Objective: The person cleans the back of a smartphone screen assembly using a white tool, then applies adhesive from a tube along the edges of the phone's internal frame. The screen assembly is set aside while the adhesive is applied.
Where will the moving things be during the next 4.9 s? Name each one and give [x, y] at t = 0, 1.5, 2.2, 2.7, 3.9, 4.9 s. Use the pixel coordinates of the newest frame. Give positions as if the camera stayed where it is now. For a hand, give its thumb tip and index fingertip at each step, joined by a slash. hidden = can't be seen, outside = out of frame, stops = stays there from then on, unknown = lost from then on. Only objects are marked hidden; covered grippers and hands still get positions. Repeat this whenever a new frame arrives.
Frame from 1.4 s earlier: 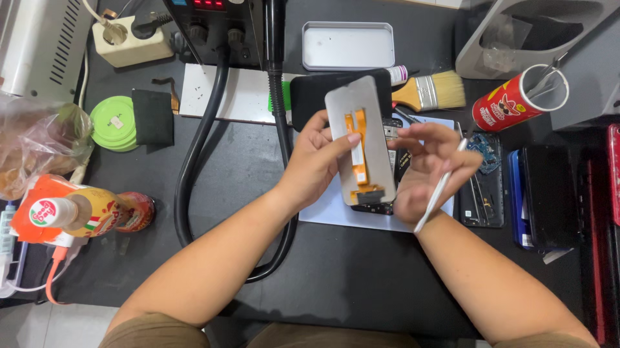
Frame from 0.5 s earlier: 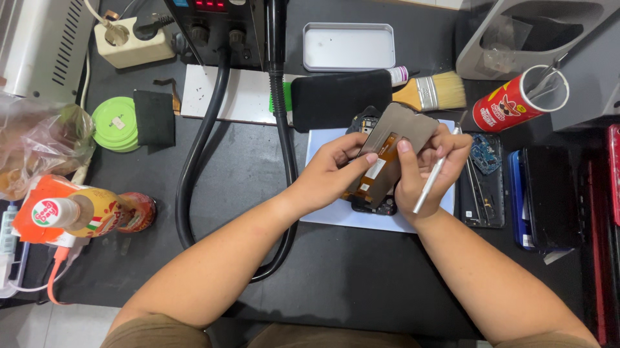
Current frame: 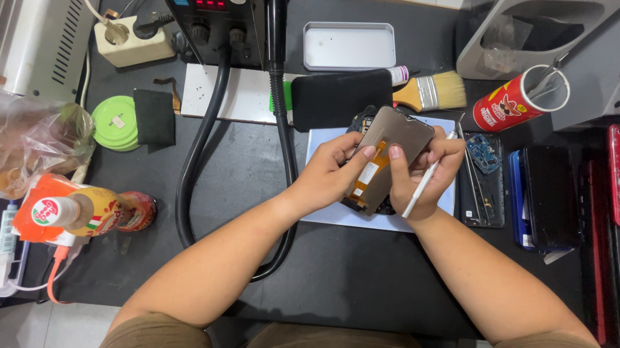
phone screen assembly with orange flex cable: [386, 159] [375, 137] [375, 138] [375, 138] [380, 137] [376, 141]
white-silver craft knife: [429, 174] [430, 166] [427, 163] [425, 161] [439, 162] [436, 165]
left hand: [372, 152]/[379, 153] [367, 145]/[372, 126] [368, 147]/[373, 129] [368, 146]/[373, 129] [374, 152]/[375, 130] [343, 129]/[370, 137]
right hand: [394, 150]/[430, 153] [391, 147]/[405, 139] [386, 146]/[397, 142] [385, 147]/[396, 143] [403, 141]/[414, 138] [400, 145]/[412, 141]

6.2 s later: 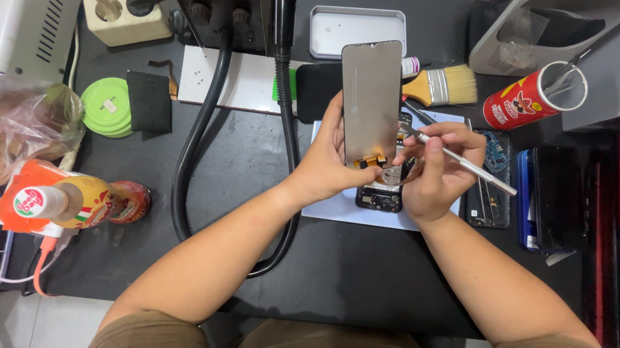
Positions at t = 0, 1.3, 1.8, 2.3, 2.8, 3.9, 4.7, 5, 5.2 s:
white-silver craft knife: [463, 162] [431, 157] [432, 157] [437, 146] [430, 147] stops
left hand: [378, 174]/[361, 86] [368, 164]/[359, 90] stops
right hand: [433, 139]/[445, 137] [385, 147]/[399, 145] [386, 148]/[400, 145] [393, 138]/[412, 134] [388, 139]/[403, 135] [394, 138]/[408, 136] [394, 141]/[404, 138] stops

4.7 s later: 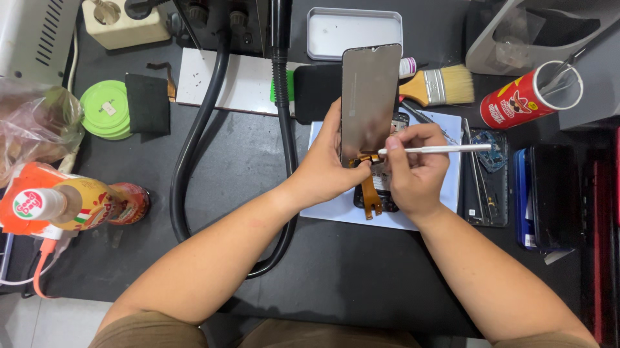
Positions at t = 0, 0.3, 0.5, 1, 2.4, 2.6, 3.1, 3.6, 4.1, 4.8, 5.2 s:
phone screen assembly with orange flex cable: [370, 104] [370, 105] [370, 104] [372, 107] [381, 121] stops
white-silver craft knife: [431, 149] [431, 146] [429, 149] [423, 149] [445, 146] [440, 150] [439, 148] [437, 150] [438, 148] [438, 148] [448, 146]
left hand: [368, 164]/[358, 92] [368, 166]/[359, 92] [369, 166]/[358, 92] [370, 168]/[362, 93] [371, 150]/[376, 118] [369, 148]/[377, 116] [368, 156]/[376, 116] [368, 154]/[376, 109] [369, 155]/[376, 112] stops
right hand: [391, 142]/[401, 138] [391, 140]/[401, 137] [389, 140]/[399, 137] [383, 142]/[393, 139] [412, 131]/[420, 135] [403, 135]/[414, 139] [399, 135]/[412, 139] [396, 136]/[410, 138] [400, 135]/[412, 138] [403, 135]/[411, 139] [416, 129]/[425, 135]

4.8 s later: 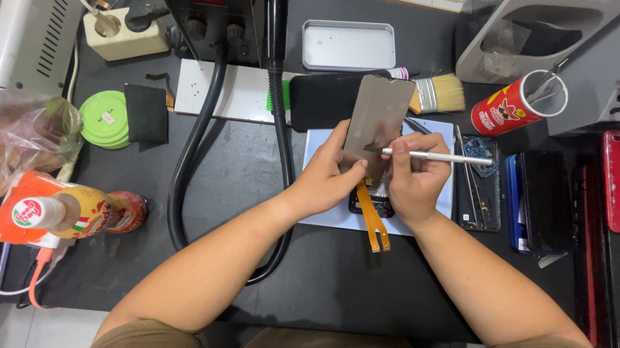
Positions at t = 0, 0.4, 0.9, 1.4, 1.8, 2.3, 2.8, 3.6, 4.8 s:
phone screen assembly with orange flex cable: [376, 129] [374, 127] [374, 127] [376, 129] [376, 128] [367, 125] [369, 143] [366, 142] [372, 144]
white-silver craft knife: [431, 156] [440, 154] [441, 154] [444, 152] [440, 154] [442, 153] [446, 156] [443, 155] [435, 155]
left hand: [365, 165]/[371, 125] [363, 162]/[368, 124] [363, 163]/[369, 122] [363, 164]/[369, 123] [364, 163]/[370, 122] [375, 161]/[347, 103] [358, 137]/[362, 113] [360, 145]/[360, 112] [369, 157]/[368, 117]
right hand: [397, 144]/[405, 148] [409, 138]/[418, 143] [407, 139]/[417, 143] [411, 136]/[421, 140] [404, 142]/[413, 143] [427, 138]/[420, 144] [431, 140]/[425, 145] [407, 139]/[420, 132] [403, 141]/[405, 139]

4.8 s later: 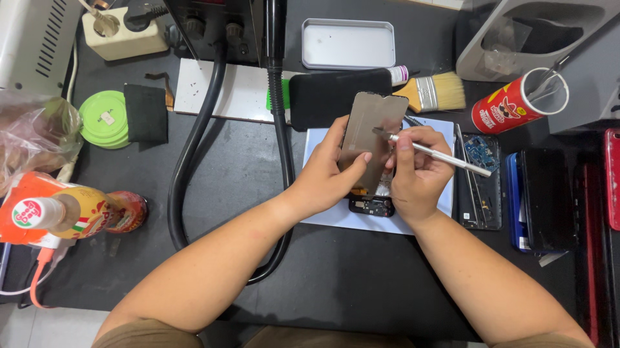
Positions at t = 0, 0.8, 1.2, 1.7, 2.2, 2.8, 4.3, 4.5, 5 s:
phone screen assembly with orange flex cable: [370, 143] [370, 143] [369, 143] [369, 143] [361, 139] [363, 139] [351, 147] [346, 147] [357, 140]
white-silver craft knife: [434, 154] [436, 151] [435, 151] [434, 150] [440, 152] [442, 153] [426, 172] [428, 168] [423, 155]
left hand: [368, 156]/[366, 117] [368, 158]/[366, 120] [368, 157]/[365, 119] [369, 155]/[366, 117] [358, 149]/[357, 113] [362, 151]/[357, 113] [358, 149]/[335, 100] [356, 150]/[339, 112] [370, 140]/[368, 139]
right hand: [402, 140]/[403, 138] [405, 139]/[407, 137] [405, 139]/[405, 137] [402, 137]/[406, 137] [408, 139]/[411, 137] [409, 139]/[410, 138] [397, 157]/[394, 145] [396, 157]/[390, 148] [394, 146]/[387, 140]

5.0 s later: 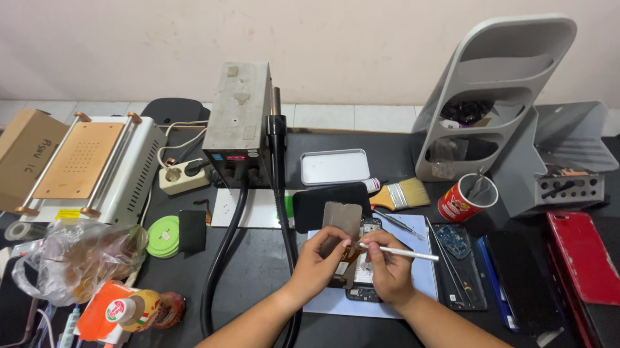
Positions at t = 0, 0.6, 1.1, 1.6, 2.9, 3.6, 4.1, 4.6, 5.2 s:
phone screen assembly with orange flex cable: [338, 244] [341, 243] [334, 241] [342, 254] [349, 262] stops
left hand: [348, 243]/[348, 242] [346, 243]/[347, 246] [337, 241]/[341, 242] [347, 251]/[338, 221] [349, 254]/[347, 234] [349, 255]/[349, 236] [350, 254]/[348, 234] [350, 254]/[350, 236] [356, 262]/[350, 236]
right hand: [371, 245]/[365, 241] [364, 249]/[368, 242] [366, 248]/[368, 242] [381, 242]/[379, 240] [371, 245]/[373, 245] stops

